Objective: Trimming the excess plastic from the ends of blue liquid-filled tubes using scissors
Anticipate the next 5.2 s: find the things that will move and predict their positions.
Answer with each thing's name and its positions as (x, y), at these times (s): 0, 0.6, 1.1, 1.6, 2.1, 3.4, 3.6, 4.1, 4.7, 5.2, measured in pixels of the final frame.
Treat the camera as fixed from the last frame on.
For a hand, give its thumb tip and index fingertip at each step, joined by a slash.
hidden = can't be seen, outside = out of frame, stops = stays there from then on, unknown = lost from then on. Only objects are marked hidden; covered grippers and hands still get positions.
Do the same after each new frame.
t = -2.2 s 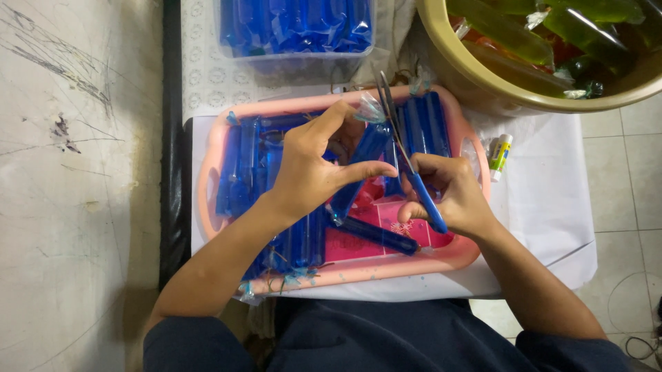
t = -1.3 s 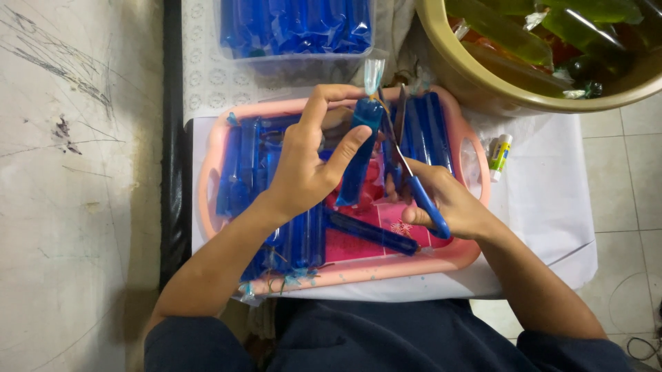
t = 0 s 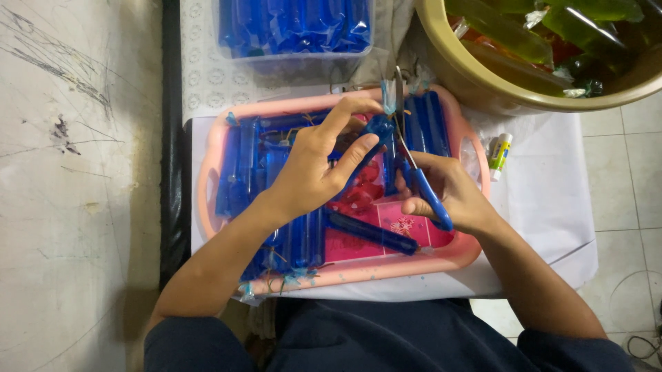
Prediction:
blue-handled scissors: (411, 162) (409, 160) (407, 158) (434, 149) (439, 134) (406, 132) (428, 125) (458, 113) (487, 104) (454, 118)
blue liquid-filled tube: (364, 148) (359, 152) (358, 152) (377, 162) (395, 147) stops
blue liquid-filled tube: (372, 234) (372, 234) (372, 234) (372, 234) (372, 234) (371, 233) (371, 233) (386, 180) (391, 162) (376, 148)
left hand: (375, 139)/(379, 114) (372, 136)/(379, 108) (371, 134)/(380, 106) (386, 155)/(369, 111) (386, 163)/(371, 122) (348, 251)/(366, 218) (352, 240)/(359, 218) (379, 194)/(383, 169) (373, 196)/(390, 146) (371, 145)/(388, 129)
right hand: (403, 211)/(404, 193) (404, 214)/(408, 196) (403, 214)/(411, 196) (392, 205)/(401, 172) (395, 176)/(420, 159) (407, 164)/(421, 137) (398, 153)/(428, 132) (411, 166)/(424, 147) (418, 160)/(441, 130) (409, 178)/(418, 143)

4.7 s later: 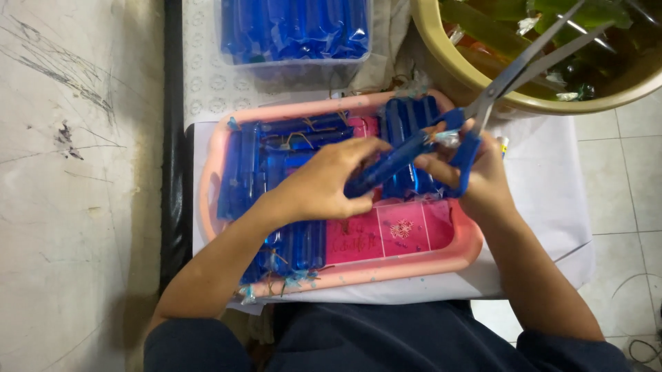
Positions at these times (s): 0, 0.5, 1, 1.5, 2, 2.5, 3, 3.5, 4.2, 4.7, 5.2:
blue-handled scissors: (482, 109) (450, 122) (421, 153) (404, 169) (406, 169) (408, 168) (408, 164) (406, 162) (408, 160) (412, 155) (396, 171)
blue liquid-filled tube: (389, 165) (374, 151) (358, 152) (364, 167) (369, 175) (370, 178) (369, 180) (369, 179) (368, 179) (346, 170) (347, 173)
left hand: (371, 198)/(388, 150) (369, 148)/(386, 133) (373, 137)/(355, 101) (383, 148)/(363, 103) (389, 176)/(374, 128) (391, 183)/(377, 133) (387, 182)/(376, 131) (387, 180)/(375, 130) (387, 184)/(373, 132) (385, 159)/(364, 138) (389, 167)/(360, 136)
right hand: (415, 163)/(438, 134) (407, 181)/(415, 146) (389, 211)/(397, 163) (375, 222)/(389, 178) (381, 215)/(398, 181) (383, 214)/(402, 183) (385, 212)/(407, 187) (387, 213)/(411, 190) (389, 213)/(413, 192) (390, 211)/(393, 178) (380, 225)/(389, 187)

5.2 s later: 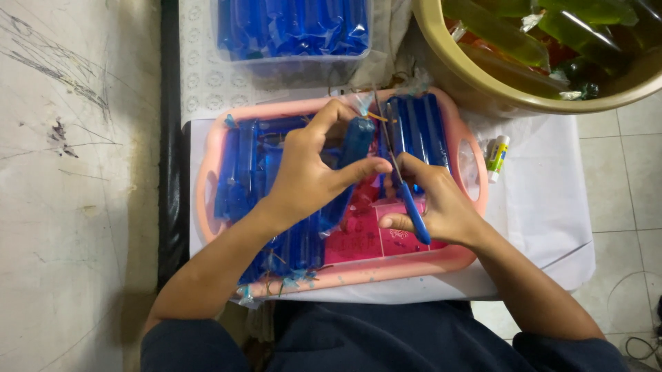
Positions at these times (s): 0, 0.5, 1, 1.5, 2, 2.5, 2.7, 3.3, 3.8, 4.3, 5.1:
blue-handled scissors: (396, 170) (395, 171) (395, 169) (395, 170) (394, 168) (394, 165) (394, 164) (496, 109) (509, 111) (504, 111) (474, 119)
blue liquid-filled tube: (346, 174) (353, 183) (353, 184) (353, 184) (352, 183) (352, 183) (352, 183) (377, 160) (364, 178) (357, 176) (366, 152)
left hand: (389, 167)/(360, 135) (399, 191)/(357, 146) (398, 193)/(367, 136) (399, 193)/(366, 141) (398, 194)/(364, 143) (397, 192)/(366, 137) (396, 191)/(365, 138) (381, 144)/(355, 116) (398, 184)/(378, 148) (368, 154)/(370, 106) (340, 187)/(359, 146)
right hand: (380, 226)/(389, 187) (376, 223)/(400, 193) (377, 221)/(405, 195) (377, 223)/(405, 194) (378, 221)/(405, 195) (382, 220)/(413, 198) (381, 220)/(409, 198) (447, 160)/(466, 150) (458, 155)/(480, 145) (455, 158)/(478, 143) (433, 169)/(461, 153)

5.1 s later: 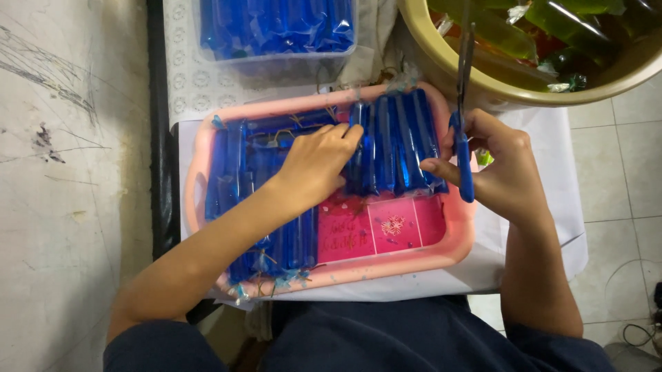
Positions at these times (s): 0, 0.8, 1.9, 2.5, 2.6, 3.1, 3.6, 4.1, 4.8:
blue-handled scissors: (461, 114) (457, 116) (412, 126) (415, 132) (417, 129) (396, 158) (388, 173) (383, 173) (382, 172)
blue liquid-filled tube: (356, 149) (356, 167) stops
blue liquid-filled tube: hidden hidden (327, 221) (345, 173) (344, 169) (333, 170) (317, 179) (313, 180) (310, 181)
left hand: (332, 184)/(349, 143) (310, 159)/(308, 141) (338, 242)/(356, 203) (375, 140)/(364, 104) (372, 137)/(361, 103) (353, 132)/(352, 110) (349, 132)/(354, 116) (348, 132)/(353, 120) (346, 134)/(353, 123)
right hand: (422, 165)/(450, 148) (419, 161)/(447, 145) (380, 185)/(381, 163) (386, 183)/(380, 160) (384, 182)/(381, 160) (383, 215)/(375, 189) (369, 229)/(373, 200) (365, 228)/(373, 203) (362, 228)/(374, 205)

